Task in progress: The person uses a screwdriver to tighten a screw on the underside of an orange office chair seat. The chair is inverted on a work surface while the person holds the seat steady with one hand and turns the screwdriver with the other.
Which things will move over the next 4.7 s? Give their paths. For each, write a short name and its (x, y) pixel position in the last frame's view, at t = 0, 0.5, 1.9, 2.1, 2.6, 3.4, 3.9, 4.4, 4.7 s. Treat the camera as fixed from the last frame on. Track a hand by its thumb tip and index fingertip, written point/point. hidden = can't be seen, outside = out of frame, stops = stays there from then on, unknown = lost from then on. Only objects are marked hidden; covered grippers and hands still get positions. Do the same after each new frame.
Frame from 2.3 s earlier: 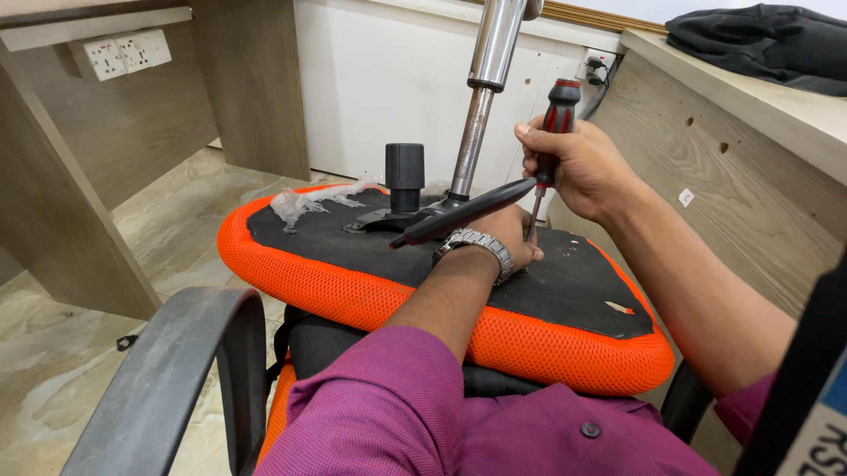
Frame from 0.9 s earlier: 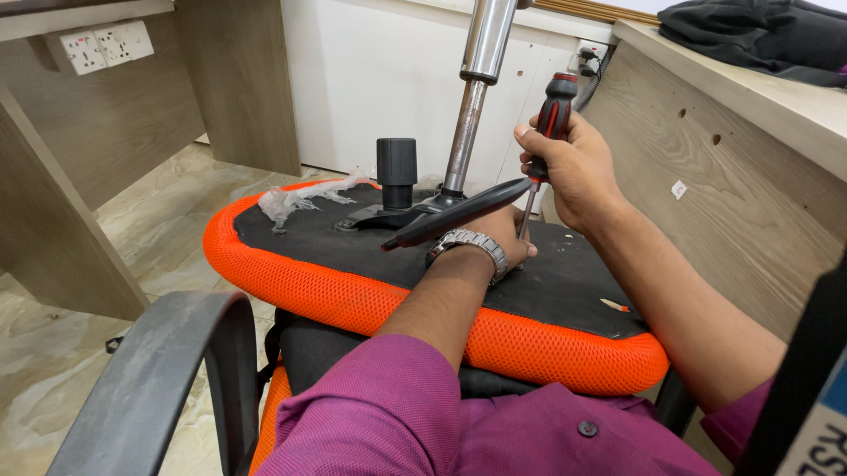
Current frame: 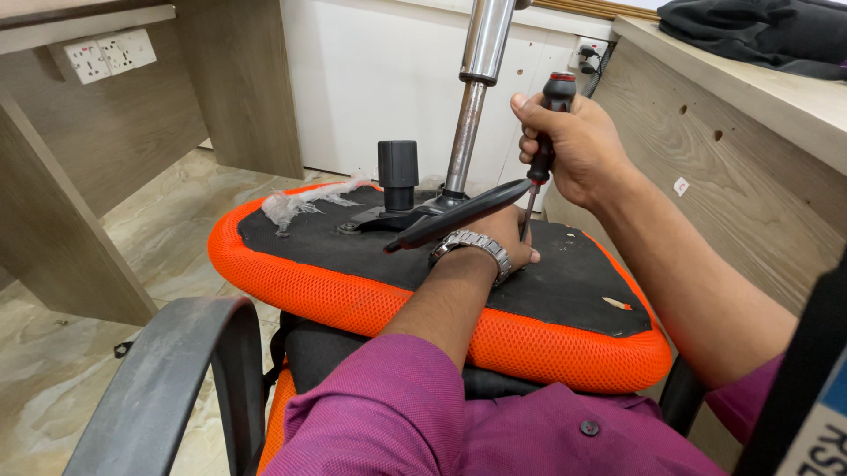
left hand: (538, 262)/(522, 249) (544, 255)/(529, 230) (537, 261)/(525, 253) (540, 265)/(523, 254) (536, 261)/(521, 252) (532, 263)/(522, 247) (528, 261)/(521, 247) (516, 250)/(521, 247) (521, 252)/(520, 247)
right hand: (517, 100)/(532, 115) (533, 92)/(544, 110) (521, 118)/(531, 133) (522, 112)/(535, 132) (517, 122)/(531, 133) (510, 128)/(526, 135) (516, 122)/(526, 117) (512, 128)/(522, 137) (522, 101)/(539, 132)

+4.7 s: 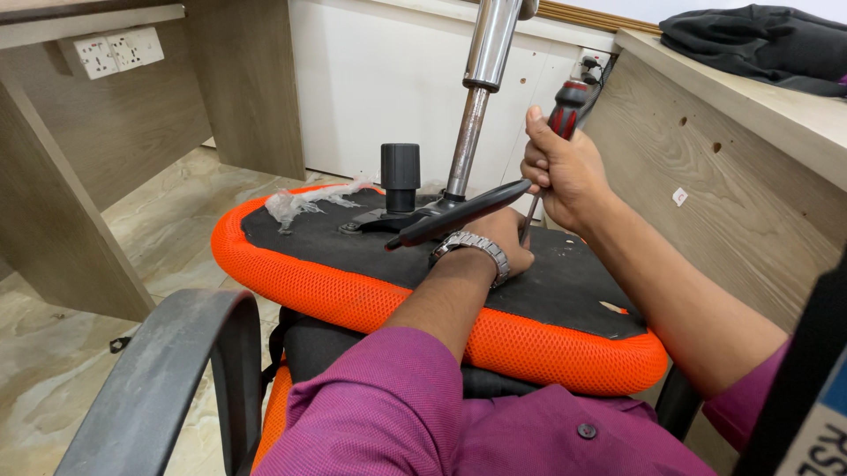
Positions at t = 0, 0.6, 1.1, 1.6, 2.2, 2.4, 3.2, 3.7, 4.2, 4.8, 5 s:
left hand: (523, 256)/(522, 251) (532, 258)/(521, 253) (534, 250)/(526, 246) (542, 241)/(532, 233) (535, 240)/(530, 230) (536, 237)/(529, 230) (542, 245)/(523, 235) (544, 245)/(526, 241) (539, 243)/(529, 237) stops
right hand: (529, 109)/(544, 139) (520, 116)/(534, 128) (530, 119)/(535, 129) (527, 123)/(537, 136) (524, 128)/(532, 141) (528, 144)/(531, 144) (525, 158)/(538, 151) (552, 155)/(531, 147) (540, 169)/(542, 163) (551, 164)/(547, 147) (541, 169)/(542, 155)

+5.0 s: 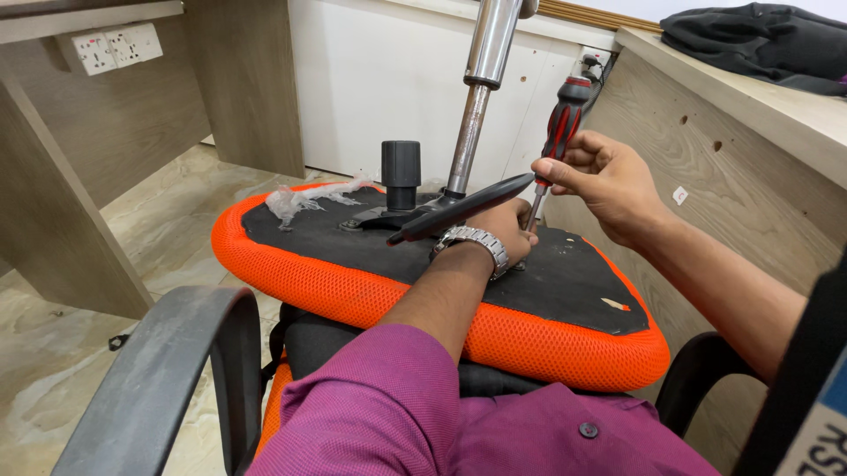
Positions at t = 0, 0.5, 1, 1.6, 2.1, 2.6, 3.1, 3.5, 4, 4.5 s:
left hand: (535, 241)/(529, 236) (538, 240)/(532, 231) (538, 243)/(530, 237) (544, 248)/(522, 241) (544, 254)/(521, 239) (540, 253)/(530, 242) (541, 258)/(527, 242) (532, 263)/(528, 243) (536, 268)/(523, 244) (537, 251)/(530, 242)

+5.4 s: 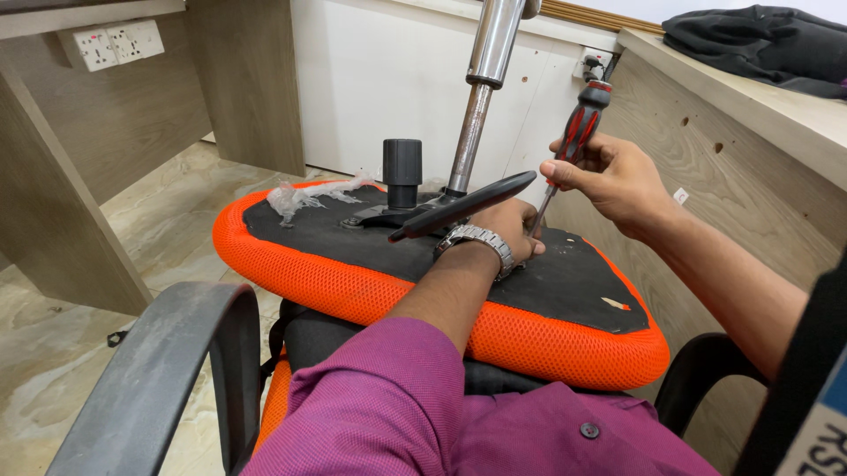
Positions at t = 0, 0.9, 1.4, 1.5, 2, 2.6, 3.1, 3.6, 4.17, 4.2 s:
red and black screwdriver: (565, 156) (557, 154) (558, 155) (559, 155) (557, 152) (547, 153) (553, 157) (552, 159) (541, 157) (541, 157)
orange office chair seat with metal column: (435, 268) (435, 268) (435, 268) (435, 268) (434, 262) (448, 269) (454, 274) stops
left hand: (543, 253)/(533, 241) (542, 258)/(529, 248) (542, 257)/(526, 250) (541, 256)/(525, 250) (538, 252)/(525, 248) (532, 262)/(523, 255) (537, 265)/(527, 258) (535, 263)/(528, 256) (534, 256)/(528, 245) (533, 255)/(526, 246)
right hand: (548, 170)/(555, 154) (550, 165)/(550, 138) (571, 180)/(565, 196) (564, 215)/(580, 229) (567, 238)/(568, 257) (602, 256)/(600, 279) (545, 209)/(542, 193) (547, 210)/(521, 177) (525, 196)/(517, 176) (525, 195)/(515, 175)

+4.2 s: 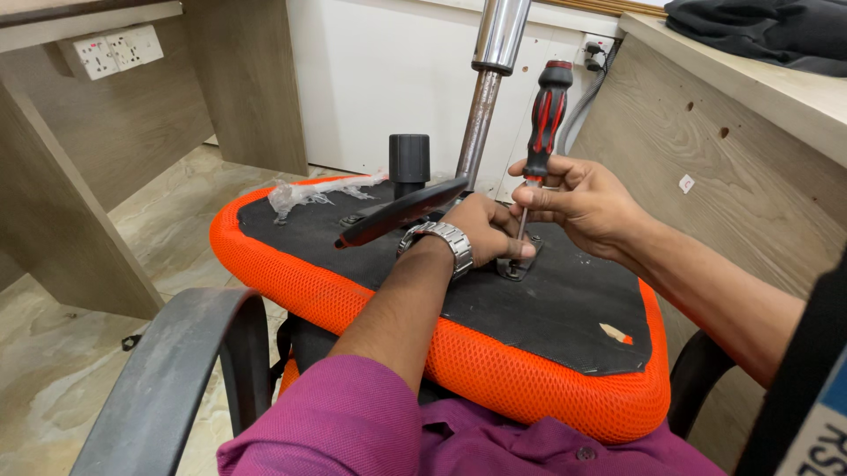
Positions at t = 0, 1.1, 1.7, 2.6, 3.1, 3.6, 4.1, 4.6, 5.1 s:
left hand: (534, 256)/(526, 245) (533, 228)/(535, 226) (533, 236)/(532, 232) (542, 246)/(531, 246) (537, 250)/(529, 247) (536, 258)/(519, 253) (539, 258)/(516, 254) (525, 258)/(522, 253) (532, 269)/(521, 256)
right hand: (522, 193)/(512, 172) (543, 161)/(525, 141) (532, 168)/(528, 146) (544, 155)/(530, 133) (540, 165)/(525, 138) (544, 167)/(530, 140) (533, 165)/(531, 154) (533, 167)/(524, 148) (543, 167)/(527, 134)

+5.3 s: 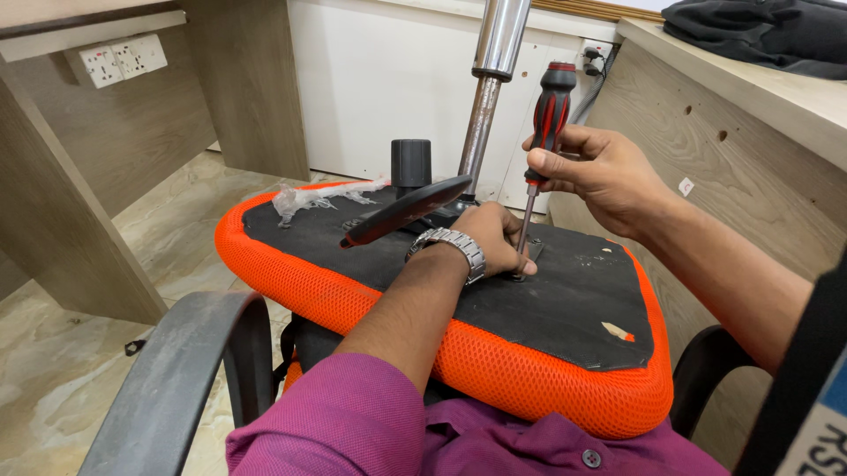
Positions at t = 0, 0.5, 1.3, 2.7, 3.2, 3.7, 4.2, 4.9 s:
left hand: (534, 273)/(521, 257) (530, 235)/(528, 238) (532, 234)/(530, 232) (533, 257)/(532, 246) (530, 237)/(538, 228) (532, 240)/(538, 228) (533, 247)/(532, 233) (540, 250)/(534, 234)
right hand: (535, 160)/(526, 149) (542, 160)/(530, 140) (539, 155)/(535, 132) (539, 149)/(533, 127) (535, 157)/(522, 129) (545, 152)/(533, 111) (541, 155)/(519, 125) (542, 155)/(526, 114)

